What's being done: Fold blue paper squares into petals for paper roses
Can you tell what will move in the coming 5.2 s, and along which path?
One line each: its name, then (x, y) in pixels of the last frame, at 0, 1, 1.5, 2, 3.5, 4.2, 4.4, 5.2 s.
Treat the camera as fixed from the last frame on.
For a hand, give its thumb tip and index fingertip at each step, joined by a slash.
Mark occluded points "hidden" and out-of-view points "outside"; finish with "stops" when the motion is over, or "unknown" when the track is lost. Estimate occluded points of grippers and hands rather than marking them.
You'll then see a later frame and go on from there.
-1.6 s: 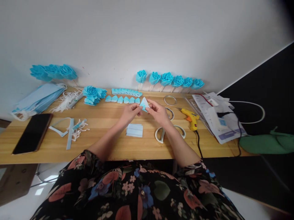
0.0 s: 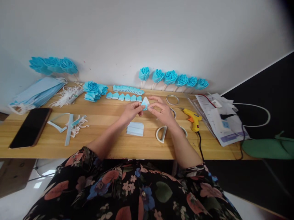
folded blue paper petal: (145, 103) (148, 105) (146, 106) (148, 111) (146, 112) (144, 107) (145, 106) (146, 107)
left hand: (148, 106)/(142, 112) (148, 108)/(143, 112) (145, 108)/(142, 111) (149, 112)/(143, 115) (147, 108)/(144, 110) (145, 106)/(142, 108) (147, 106)/(144, 109) (147, 107)/(145, 110)
right hand: (148, 109)/(148, 109) (147, 110)/(147, 96) (149, 108)/(147, 99) (148, 109)/(148, 108) (153, 104)/(148, 99) (146, 111)/(144, 110) (147, 108)/(146, 109) (147, 109)/(147, 99)

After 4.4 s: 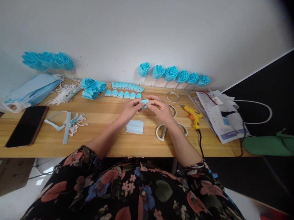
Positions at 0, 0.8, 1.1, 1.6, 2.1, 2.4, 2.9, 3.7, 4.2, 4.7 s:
right hand: (147, 105)/(146, 107) (147, 106)/(147, 97) stops

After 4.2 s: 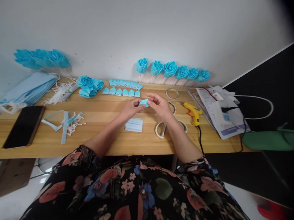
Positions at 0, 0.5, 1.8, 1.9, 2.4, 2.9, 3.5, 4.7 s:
folded blue paper petal: (144, 103) (145, 103) (144, 103) (144, 103) (145, 103) (144, 103) (144, 103) (148, 109)
right hand: (147, 102)/(145, 95) (147, 102)/(145, 96) (145, 104)/(143, 96) (146, 103)/(143, 96) (147, 102)/(145, 95) (172, 111)/(170, 110) (166, 119)/(164, 119) (156, 111)/(151, 111)

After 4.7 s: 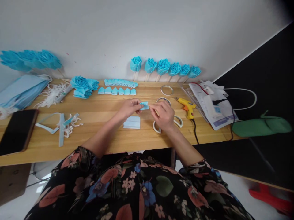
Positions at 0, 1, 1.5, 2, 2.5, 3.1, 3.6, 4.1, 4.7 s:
left hand: (143, 106)/(141, 107) (143, 105)/(141, 107) (147, 107)/(145, 110) (147, 111)/(142, 112) (145, 105)/(141, 107) (146, 106)/(141, 108) (147, 107)/(142, 109) (148, 105)/(144, 109) (144, 104)/(142, 107)
right hand: (152, 108)/(148, 107) (145, 110)/(143, 108) (147, 105)/(144, 98) (146, 105)/(142, 99) (167, 102)/(165, 100) (162, 110)/(160, 111) (166, 103)/(164, 106) (154, 103)/(148, 105) (153, 105)/(149, 104)

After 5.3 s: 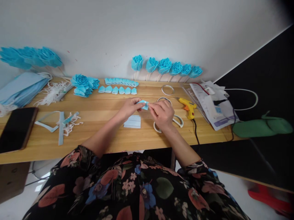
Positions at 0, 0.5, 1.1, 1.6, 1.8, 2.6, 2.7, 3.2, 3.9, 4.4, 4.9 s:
right hand: (150, 107)/(146, 106) (152, 104)/(148, 101) (149, 103)/(148, 96) (153, 102)/(151, 96) (165, 100)/(162, 97) (162, 110)/(161, 112) (162, 110)/(161, 111) (162, 111)/(160, 111) (160, 110)/(159, 112) (160, 111)/(159, 113) (165, 107)/(162, 109)

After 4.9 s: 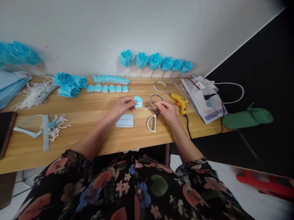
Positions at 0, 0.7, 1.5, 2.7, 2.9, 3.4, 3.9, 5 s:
folded blue paper petal: (138, 102) (136, 102) (136, 103) (133, 105) (133, 103) (132, 99) (132, 99) (135, 99)
left hand: (138, 102)/(134, 106) (136, 100)/(132, 105) (137, 102)/(134, 105) (135, 99)/(132, 104) (134, 97)/(133, 102) (132, 93)/(131, 100) (133, 93)/(131, 100) (136, 99)/(133, 102)
right hand: (157, 104)/(155, 106) (148, 101)/(138, 100) (147, 102)/(137, 102) (143, 104)/(134, 103) (144, 103)/(135, 101) (138, 96)/(136, 99) (133, 100)/(137, 101) (138, 100)/(140, 102)

